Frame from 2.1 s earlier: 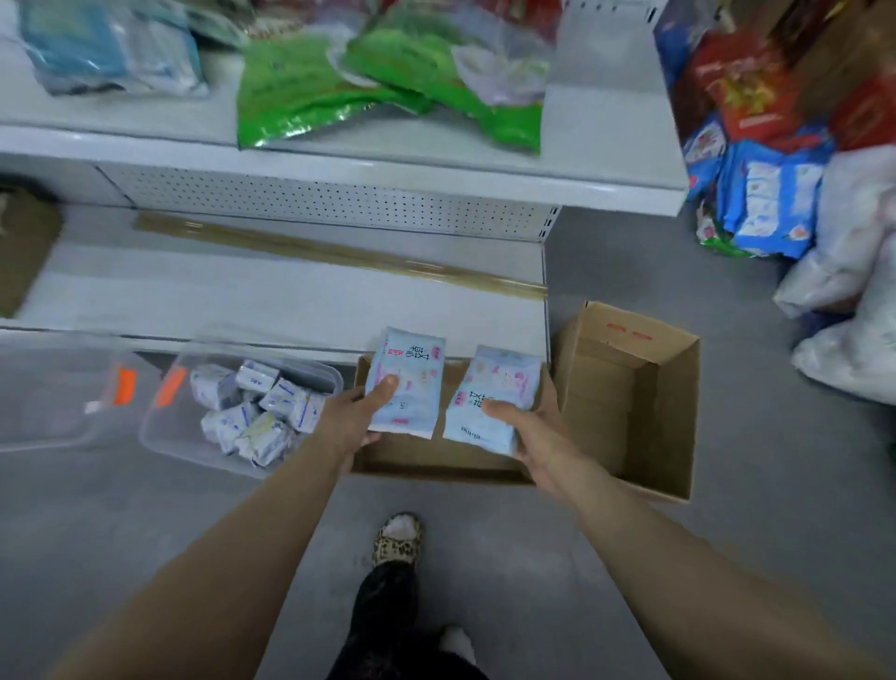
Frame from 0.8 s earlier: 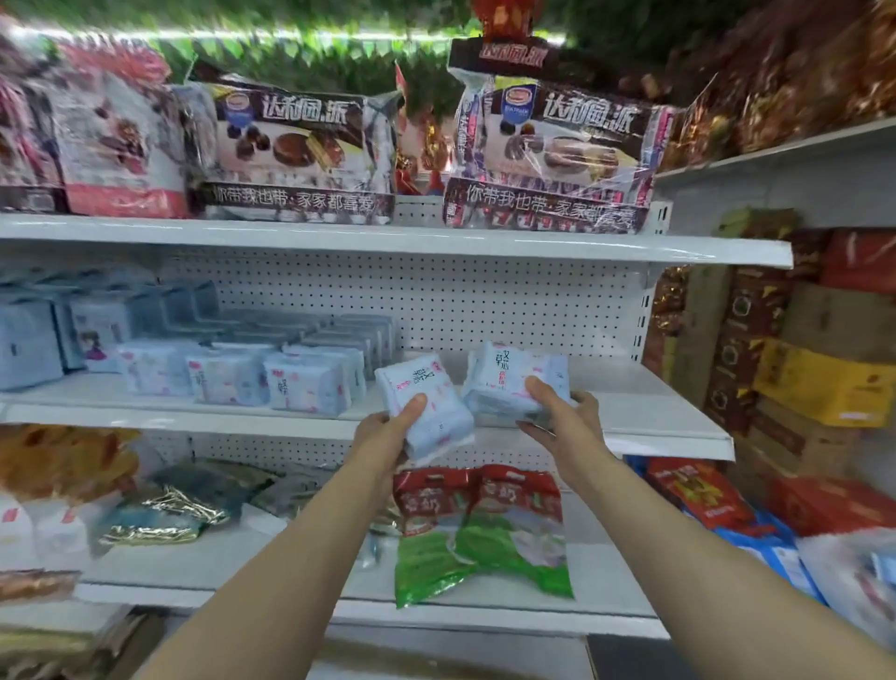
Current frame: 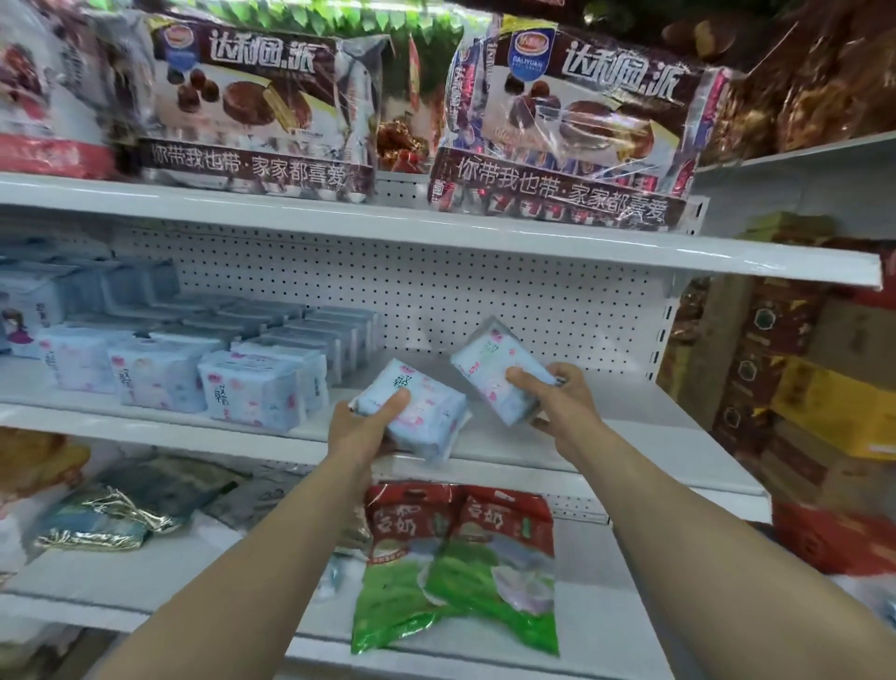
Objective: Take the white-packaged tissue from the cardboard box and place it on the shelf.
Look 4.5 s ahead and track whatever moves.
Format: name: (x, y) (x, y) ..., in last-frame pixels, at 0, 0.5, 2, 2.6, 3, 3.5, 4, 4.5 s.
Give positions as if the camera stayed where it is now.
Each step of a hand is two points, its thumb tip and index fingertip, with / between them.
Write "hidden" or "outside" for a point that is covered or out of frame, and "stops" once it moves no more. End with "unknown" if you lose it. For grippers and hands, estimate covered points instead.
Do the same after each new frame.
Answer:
light blue tissue pack: (413, 408) (420, 407) (405, 372) (405, 381) (399, 377) (396, 374) (408, 355) (404, 340)
light blue tissue pack: (503, 372) (488, 358) (479, 330) (478, 338) (463, 337) (444, 327) (476, 325) (480, 337)
left hand: (412, 395)/(385, 403) (420, 411)/(401, 394) (399, 382)/(404, 359) (405, 380)/(402, 353) (396, 377)/(392, 356) (393, 375)/(390, 354) (402, 360)/(402, 332) (400, 348)/(384, 315)
right hand: (509, 375)/(541, 374) (491, 361)/(515, 363) (482, 324)/(510, 329) (487, 331)/(504, 337) (470, 322)/(491, 329) (452, 317)/(471, 321) (483, 319)/(501, 324) (484, 334)/(501, 333)

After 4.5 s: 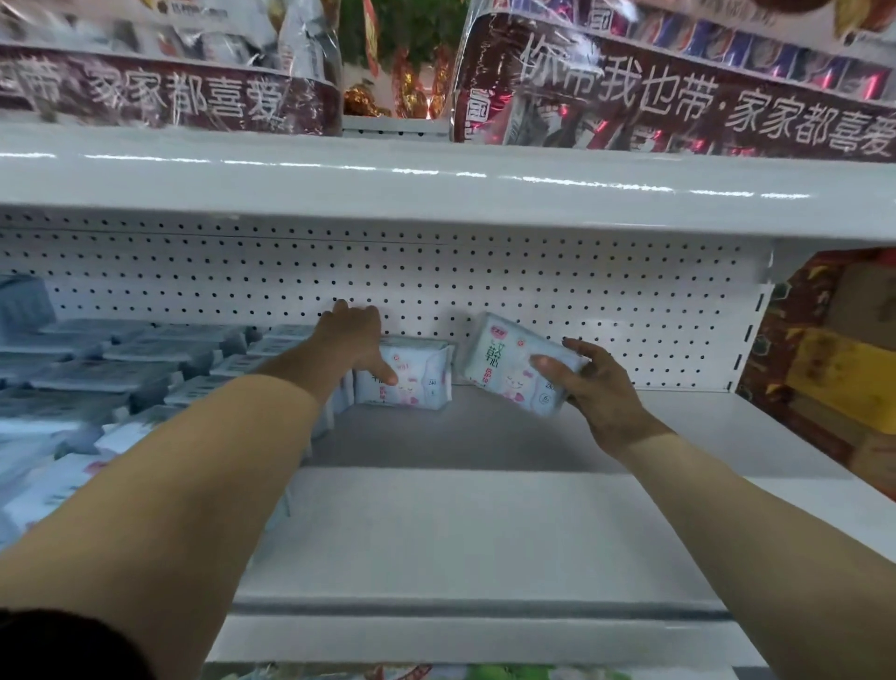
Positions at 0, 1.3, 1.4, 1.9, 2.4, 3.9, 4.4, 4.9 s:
light blue tissue pack: (405, 373) (390, 346) stops
light blue tissue pack: (522, 365) (438, 388) (417, 394) (394, 388) stops
left hand: (398, 384)/(369, 334) (409, 339)/(387, 324) (400, 347)/(380, 336) (359, 339)/(321, 328) (344, 337)/(326, 310) outside/(1, 460) (75, 560)/(110, 437) (65, 567)/(100, 430)
right hand: (533, 361)/(547, 353) (459, 383)/(477, 362) (437, 388)/(454, 363) (408, 380)/(429, 352) (404, 369)/(453, 332) (98, 589)/(197, 436) (143, 577)/(241, 453) (144, 569)/(239, 442)

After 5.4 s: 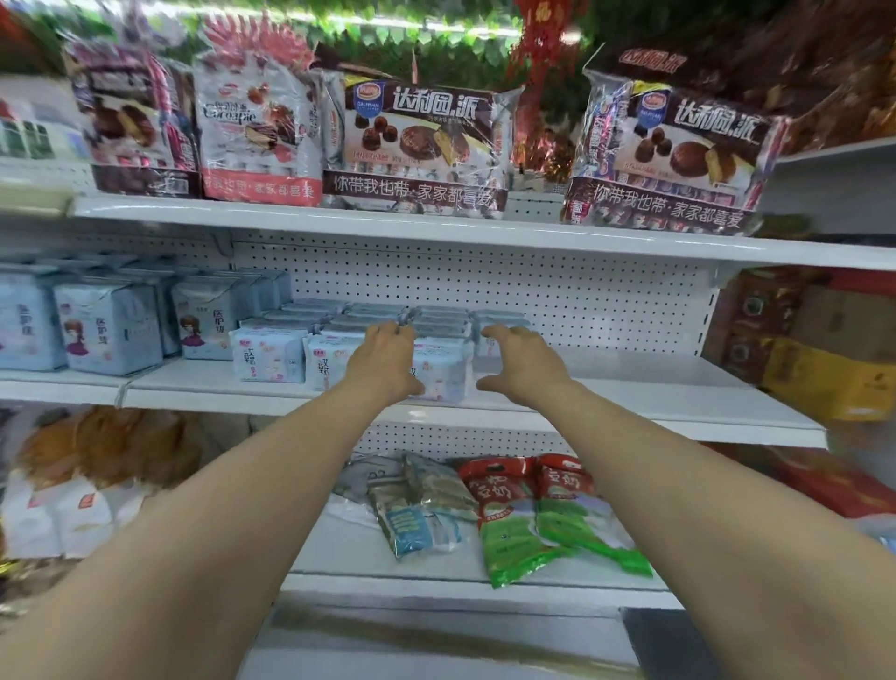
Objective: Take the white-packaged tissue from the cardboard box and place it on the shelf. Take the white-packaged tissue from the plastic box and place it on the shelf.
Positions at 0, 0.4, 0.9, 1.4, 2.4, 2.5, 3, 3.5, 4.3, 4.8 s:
white and yellow tissue pack: hidden hidden hidden outside outside outside outside outside (407, 638) (601, 540)
white and yellow tissue pack: hidden hidden hidden outside outside outside outside outside (493, 655) (825, 556)
left hand: (420, 390)/(409, 331) (450, 423)/(414, 382) (398, 478)/(369, 449) (352, 622)/(333, 603) outside outside outside outside (408, 624)/(406, 645) (602, 522)/(585, 538)
right hand: (477, 383)/(486, 328) (495, 426)/(509, 375) (461, 483)/(479, 438) (416, 624)/(439, 596) outside outside outside outside (500, 637)/(508, 653) (716, 509)/(693, 509)

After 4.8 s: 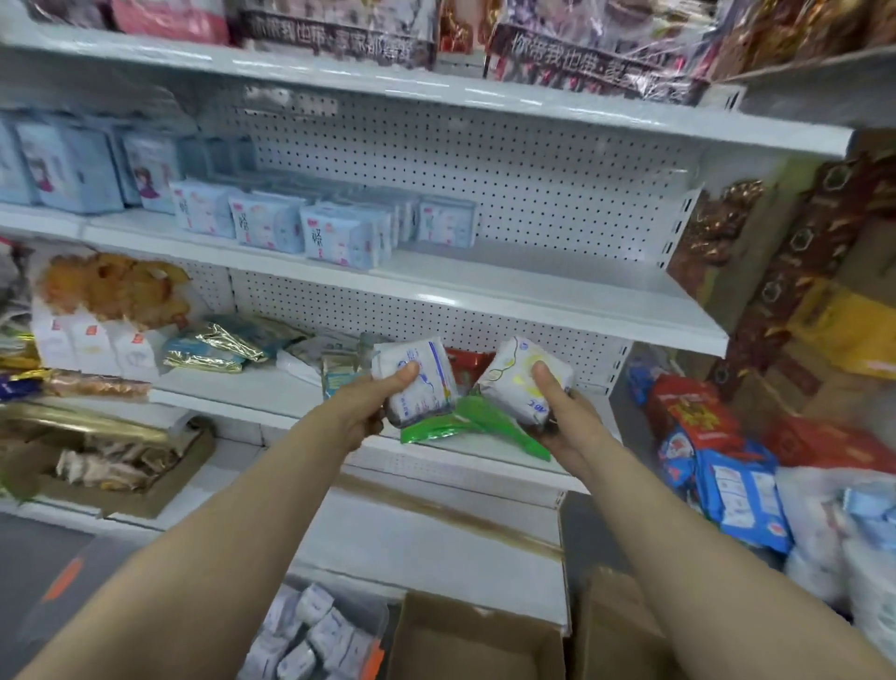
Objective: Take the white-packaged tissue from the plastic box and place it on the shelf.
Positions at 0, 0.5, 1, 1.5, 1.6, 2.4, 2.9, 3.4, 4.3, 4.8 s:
white and yellow tissue pack: (416, 379) (508, 359) (552, 341) (564, 347) (560, 336) (523, 232) (510, 238) (517, 236) (505, 259) (511, 249)
white and yellow tissue pack: (525, 380) (681, 367) (743, 358) (775, 324) (763, 319) (622, 192) (597, 184) (594, 191) (616, 222) (640, 212)
left hand: (418, 364)/(411, 379) (509, 353)/(501, 357) (555, 351)/(542, 334) (553, 316)/(551, 316) (565, 327)/(536, 285) (531, 230)/(520, 225) (509, 223)/(507, 237) (519, 220)/(509, 234) (503, 256)/(481, 251) (516, 254)/(462, 231)
right hand: (531, 369)/(531, 376) (616, 340)/(603, 349) (652, 334)/(638, 340) (666, 312)/(654, 311) (663, 308)/(650, 307) (607, 219)/(609, 221) (592, 217)/(599, 214) (593, 219)/(597, 218) (590, 233)/(586, 243) (610, 223)/(603, 235)

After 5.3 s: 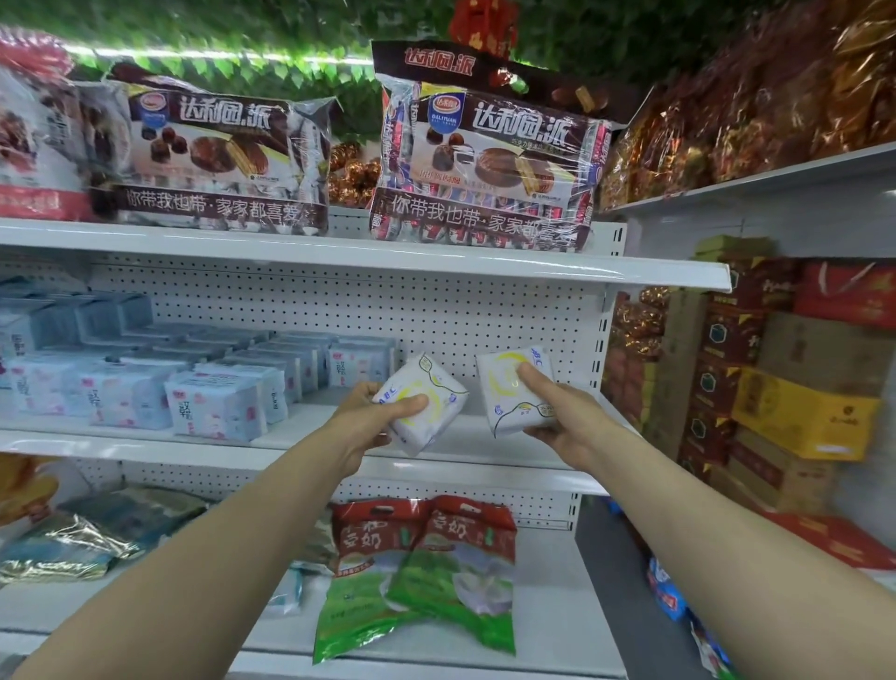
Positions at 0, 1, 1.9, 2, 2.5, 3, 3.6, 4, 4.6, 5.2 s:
white and yellow tissue pack: (420, 401) (439, 357) (422, 362) (422, 362) (419, 345) (419, 345) (419, 345) hidden hidden hidden
white and yellow tissue pack: (517, 388) (500, 363) (475, 371) (473, 370) (424, 379) (420, 374) stops
left hand: (427, 402)/(397, 394) (439, 362)/(431, 349) (422, 365)/(417, 342) (422, 365)/(416, 340) (405, 328)/(391, 313) (393, 336)/(381, 322) (344, 386)/(336, 344) (233, 467)/(226, 406) outside outside
right hand: (518, 370)/(517, 385) (499, 358)/(500, 358) (468, 364)/(483, 358) (467, 363)/(481, 357) (420, 375)/(437, 356) (408, 375)/(436, 350) (399, 385)/(409, 337) (337, 465)/(356, 386) (81, 506)/(151, 443) (17, 634)/(79, 598)

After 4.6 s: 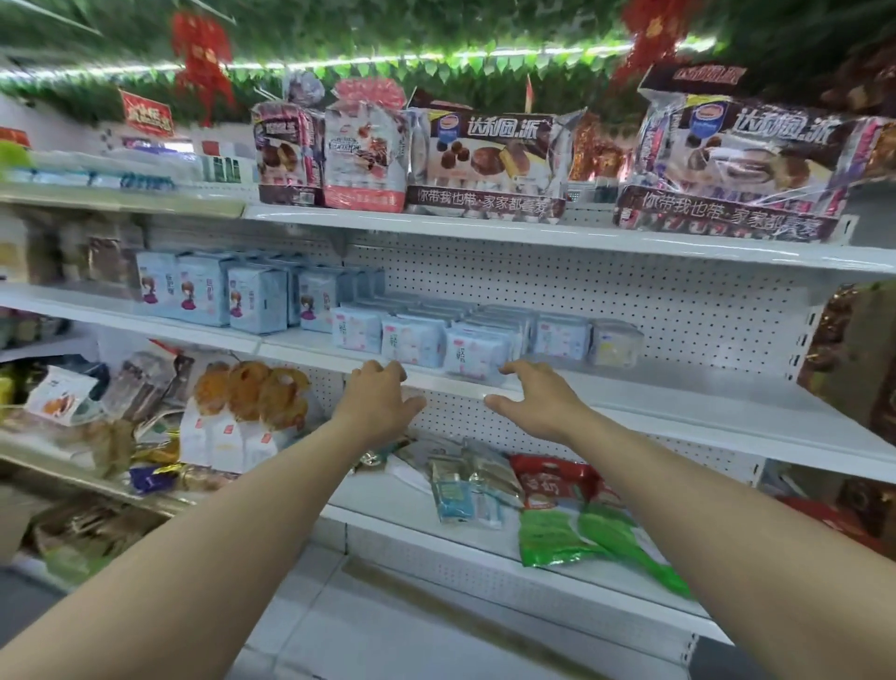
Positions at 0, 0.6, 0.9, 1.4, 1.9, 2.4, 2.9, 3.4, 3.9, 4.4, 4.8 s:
white and yellow tissue pack: hidden outside outside outside outside outside outside outside outside (408, 607) (522, 560)
white and yellow tissue pack: hidden outside outside outside outside outside outside outside outside (470, 636) (604, 606)
left hand: (423, 398)/(400, 376) (333, 492)/(323, 482) (331, 598)/(323, 590) outside outside outside outside outside outside (404, 601)/(408, 605) (514, 546)/(519, 558)
right hand: (484, 398)/(499, 367) (362, 487)/(384, 476) (371, 581)/(389, 580) outside outside outside outside outside outside (475, 600)/(485, 628) (614, 593)/(625, 582)

